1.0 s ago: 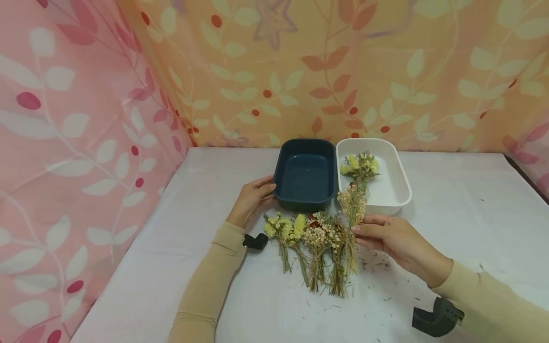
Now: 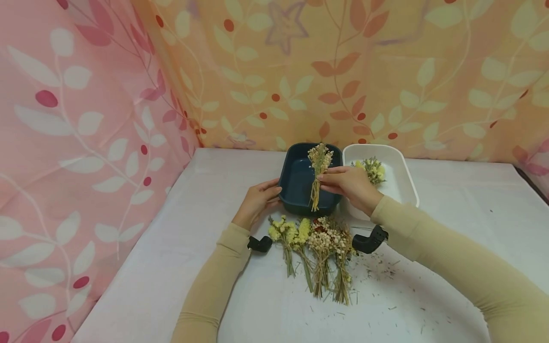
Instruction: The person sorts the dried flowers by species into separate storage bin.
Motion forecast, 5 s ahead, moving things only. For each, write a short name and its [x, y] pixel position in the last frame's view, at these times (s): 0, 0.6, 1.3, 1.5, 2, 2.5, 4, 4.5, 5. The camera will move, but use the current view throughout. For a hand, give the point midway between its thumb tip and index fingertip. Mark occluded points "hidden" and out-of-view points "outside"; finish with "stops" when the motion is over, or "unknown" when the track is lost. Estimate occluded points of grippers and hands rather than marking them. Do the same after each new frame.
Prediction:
small cream dried flower bunch: [318, 172] [308, 164] [301, 176] [302, 178] stops
right hand: [322, 173] [310, 163] [300, 177] [301, 179] [302, 180] [311, 184] [345, 262] [343, 262] [335, 261]

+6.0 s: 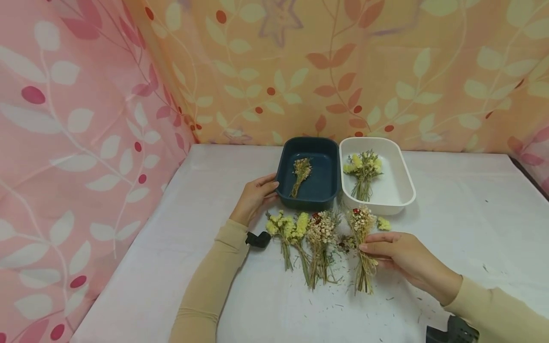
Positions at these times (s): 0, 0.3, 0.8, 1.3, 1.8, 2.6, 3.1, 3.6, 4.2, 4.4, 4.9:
cream and red dried flower bunch with green sprig: [363, 247] [362, 225] [336, 191] [315, 172] [305, 165] [300, 171] [306, 174] stops
right hand: [359, 246] [356, 225] [334, 191] [313, 171] [303, 163] [298, 174] [306, 175] [325, 199] [335, 227] [338, 235] [337, 255]

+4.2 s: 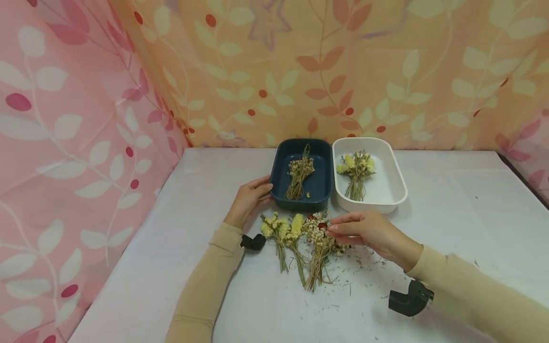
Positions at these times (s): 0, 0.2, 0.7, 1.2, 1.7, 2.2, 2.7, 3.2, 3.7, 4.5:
cream and red dried flower bunch: [320, 250] [320, 250] [320, 250] [320, 250] [319, 249] [319, 248] [321, 247] [322, 248] [328, 244] [315, 191]
right hand: [329, 227] [331, 235] [331, 256] [325, 255] [318, 254] [318, 252] [320, 252] [324, 251] [329, 245] [315, 192]

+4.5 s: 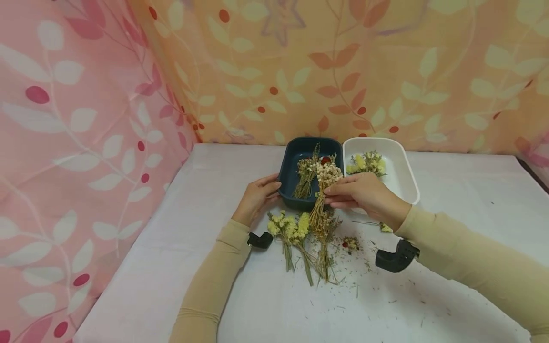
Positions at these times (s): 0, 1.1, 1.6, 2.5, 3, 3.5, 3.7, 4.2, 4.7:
cream and red dried flower bunch: [324, 191] [303, 171] [302, 176] [297, 176] stops
right hand: [324, 192] [304, 171] [303, 175] [327, 205] [331, 233] [329, 245] [328, 245] [321, 245] [317, 247]

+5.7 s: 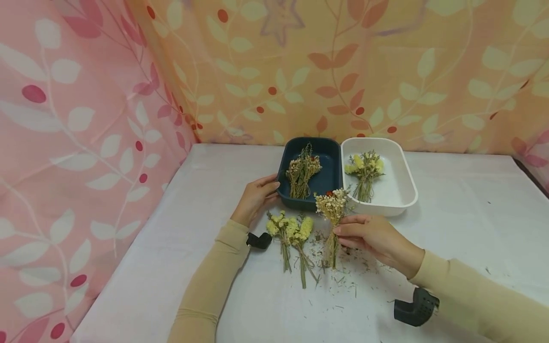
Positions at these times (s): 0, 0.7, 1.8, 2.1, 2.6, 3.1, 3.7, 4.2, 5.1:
cream and red dried flower bunch: [333, 223] [321, 172] [305, 170] stops
right hand: [334, 226] [324, 172] [306, 175] [306, 177] [306, 219] [306, 243] [300, 249] [293, 250] [289, 251]

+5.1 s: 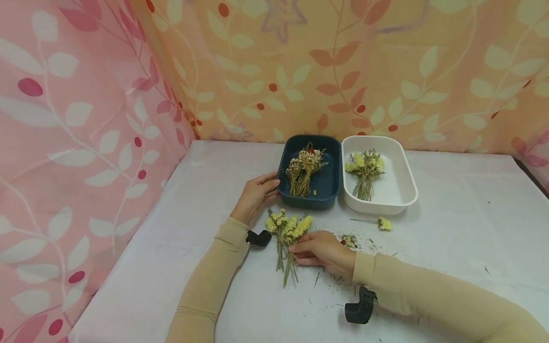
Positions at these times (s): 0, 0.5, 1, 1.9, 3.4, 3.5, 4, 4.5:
large yellow dried flower bunch: [292, 245] [306, 244] [326, 231] [366, 176] [360, 171] stops
right hand: [289, 249] [303, 250] [326, 236] [367, 179] [368, 175] [370, 175] [354, 192] [333, 214]

